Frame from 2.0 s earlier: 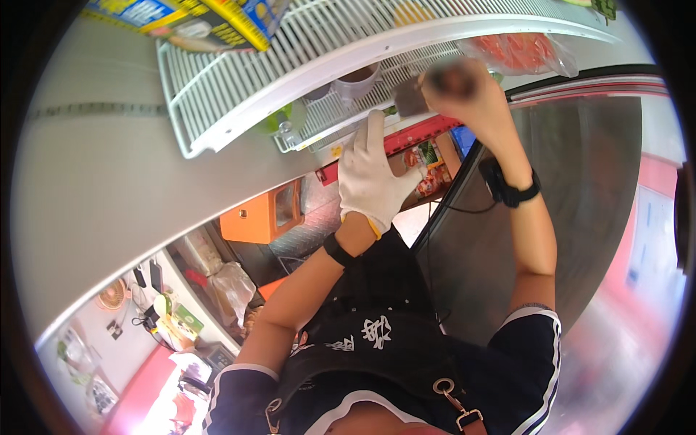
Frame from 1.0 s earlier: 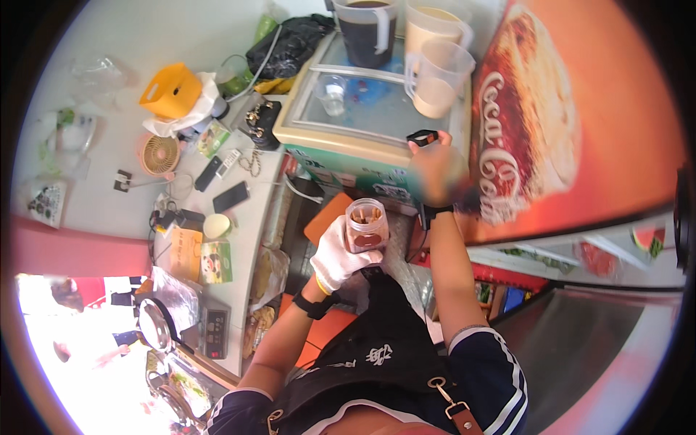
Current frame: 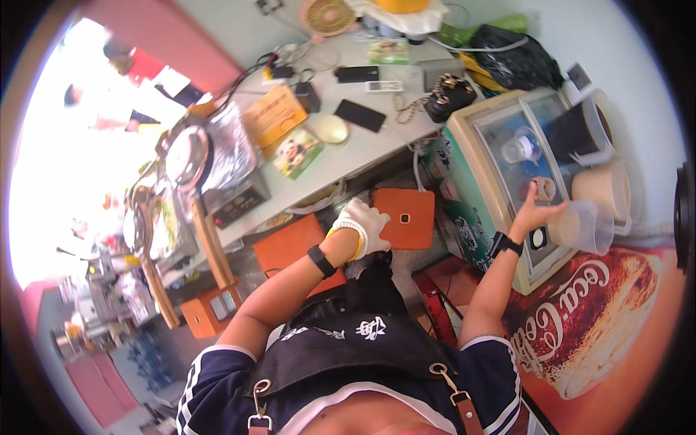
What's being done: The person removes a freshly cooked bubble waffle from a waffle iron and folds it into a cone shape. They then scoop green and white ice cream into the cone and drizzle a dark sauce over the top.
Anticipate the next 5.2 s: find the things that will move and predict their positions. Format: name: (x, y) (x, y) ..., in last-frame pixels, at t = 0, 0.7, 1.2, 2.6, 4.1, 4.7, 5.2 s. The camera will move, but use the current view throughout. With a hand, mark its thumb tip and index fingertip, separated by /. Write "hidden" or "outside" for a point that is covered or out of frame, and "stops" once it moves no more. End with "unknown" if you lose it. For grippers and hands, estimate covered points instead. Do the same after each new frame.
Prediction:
left hand: (387, 247)/(381, 223) (275, 321)/(275, 306) (185, 313)/(193, 296) (156, 307)/(163, 304) (157, 300)/(160, 296) stops
right hand: (535, 185)/(567, 199) (233, 326)/(235, 322) (191, 363)/(190, 358) (200, 191)/(206, 186) (171, 248)/(170, 249) stops

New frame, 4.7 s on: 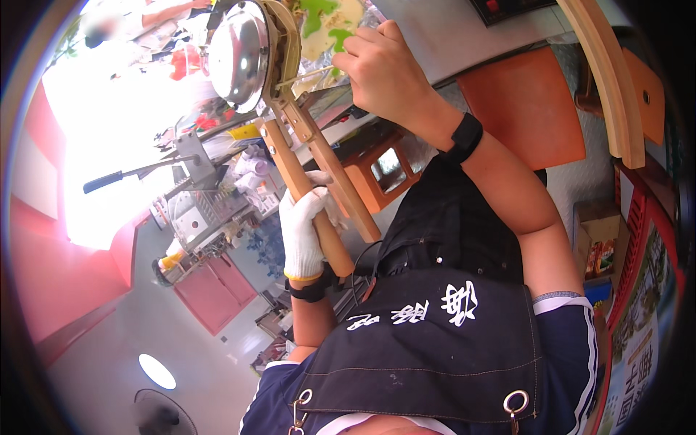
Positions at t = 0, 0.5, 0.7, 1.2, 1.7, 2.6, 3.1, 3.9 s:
waffle iron lid with wooden handle: (240, 57) (241, 55) (242, 55) (233, 54) (196, 65) (176, 13) (154, 31) (154, 31)
thin wooden skewer: (308, 75) (310, 68) (305, 63) (306, 64) (299, 63) outside outside outside
left hand: (319, 187)/(326, 178) (319, 188)/(328, 178) (323, 184)/(329, 176) (274, 208)/(274, 170) (177, 266)/(156, 238) unknown
right hand: (354, 66)/(346, 66) (355, 57)/(350, 62) (340, 58)/(334, 60) (348, 59)/(330, 52) (349, 53)/(342, 55) outside outside outside

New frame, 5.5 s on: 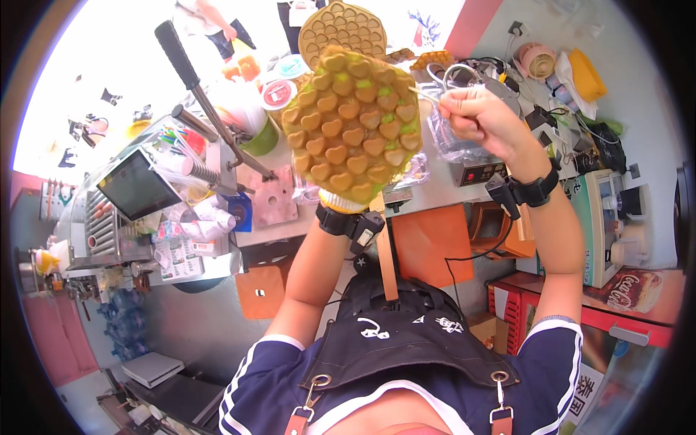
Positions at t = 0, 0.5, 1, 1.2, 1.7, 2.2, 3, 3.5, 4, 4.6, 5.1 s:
thin wooden skewer: (426, 96) (429, 112) (399, 92) (395, 94) (405, 98) (418, 103) (411, 133) (430, 85) (451, 92) (450, 128) (450, 128)
green and golden bubble waffle: (352, 125) (367, 155) (355, 142) hidden hidden hidden hidden hidden hidden hidden (339, 164)
left hand: (351, 144)/(370, 117) (347, 184)/(358, 153) (356, 179)/(353, 142) unknown
right hand: (442, 99)/(444, 115) (442, 113)/(449, 126) (414, 92)/(418, 99) (406, 94)/(411, 102) (430, 98)/(444, 116) (460, 109)/(471, 125) (453, 156)/(451, 165) (410, 145)/(421, 137) (455, 127)/(451, 143) (415, 192)/(399, 186) (352, 216)/(339, 205)

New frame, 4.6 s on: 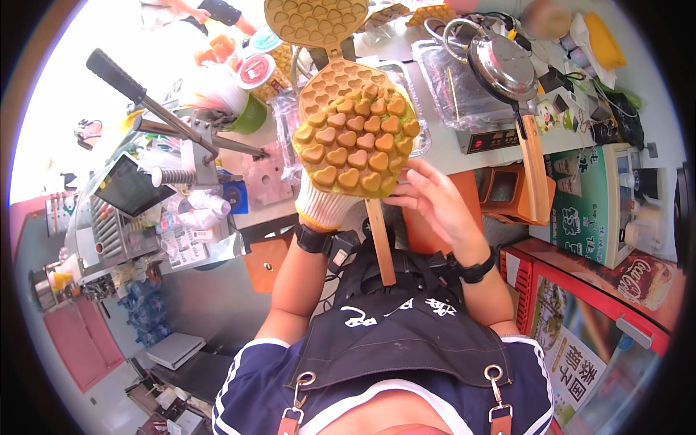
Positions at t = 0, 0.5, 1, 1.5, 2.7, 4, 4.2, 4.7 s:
green and golden bubble waffle: hidden (313, 152) (353, 168) (360, 154) (419, 227) (361, 404) (361, 391) (377, 379)
green and white paper cup: (570, 117) (570, 117) (570, 117) (570, 117) (581, 125) (465, 421) (467, 425) (486, 426)
right hand: (412, 171)/(396, 163) (331, 214)/(319, 198) (359, 107)/(370, 104) (383, 86)/(387, 90) (566, 123)/(574, 119) (438, 357)/(453, 342) (442, 362)/(455, 342) (464, 373)/(462, 330)

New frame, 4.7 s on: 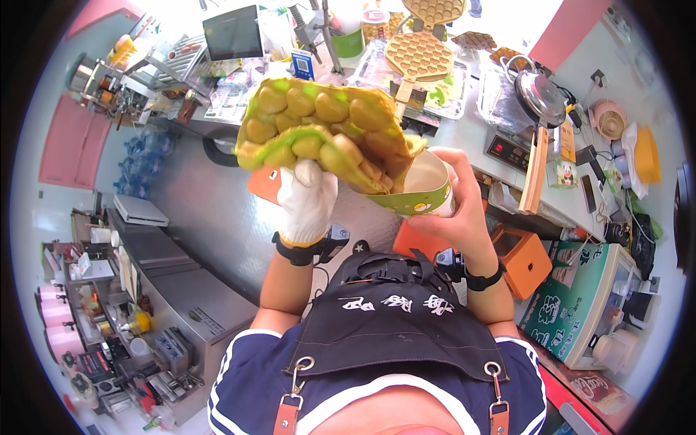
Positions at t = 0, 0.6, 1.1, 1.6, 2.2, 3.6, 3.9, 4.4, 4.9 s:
green and golden bubble waffle: (329, 133) (343, 162) (388, 179) (423, 173) (409, 173) (452, 173) (465, 162) (462, 169) (468, 171)
green and white paper cup: (420, 188) (448, 214) (466, 234) (459, 230) (452, 248) (472, 246) (475, 246) (469, 253) (477, 257)
left hand: (292, 154)/(307, 114) (338, 180)/(315, 126) (352, 237)/(300, 122) (424, 244)/(402, 207) (429, 141)/(414, 108) (441, 237)/(442, 204) (481, 209)/(448, 197) (473, 228)/(445, 206) (470, 222)/(469, 205)
right hand: (404, 226)/(423, 157) (407, 222)/(448, 170) (411, 230)/(448, 180) (406, 220)/(454, 173) (405, 229)/(450, 183) (423, 225)/(476, 185) (424, 230)/(480, 186) (420, 234)/(475, 189) (422, 238)/(476, 188)

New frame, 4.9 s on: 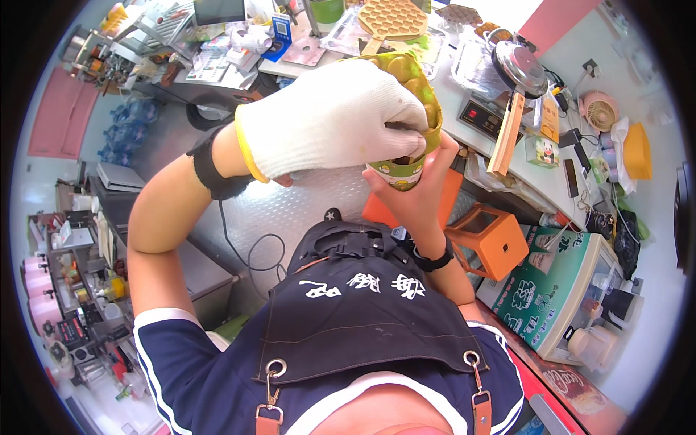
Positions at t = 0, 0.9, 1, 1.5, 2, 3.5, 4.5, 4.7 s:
green and golden bubble waffle: (408, 98) (412, 95) (410, 96) (351, 76) (265, 76) (246, 92) (339, 92) (389, 138)
green and white paper cup: (402, 171) (411, 169) (412, 167) (360, 142) (288, 124) (262, 130) (338, 158) (368, 207)
left hand: (403, 142)/(407, 130) (423, 144)/(397, 127) (413, 147)/(390, 131) (324, 106)/(327, 74) (248, 106)/(253, 89) (253, 58)/(265, 52) (291, 152)/(302, 123) (333, 178)/(345, 148)
right hand: (363, 173)/(423, 122) (374, 169)/(436, 119) (373, 169)/(434, 116) (325, 150)/(378, 91) (263, 130)/(292, 78) (246, 126)/(275, 74) (302, 157)/(360, 98) (346, 204)/(399, 135)

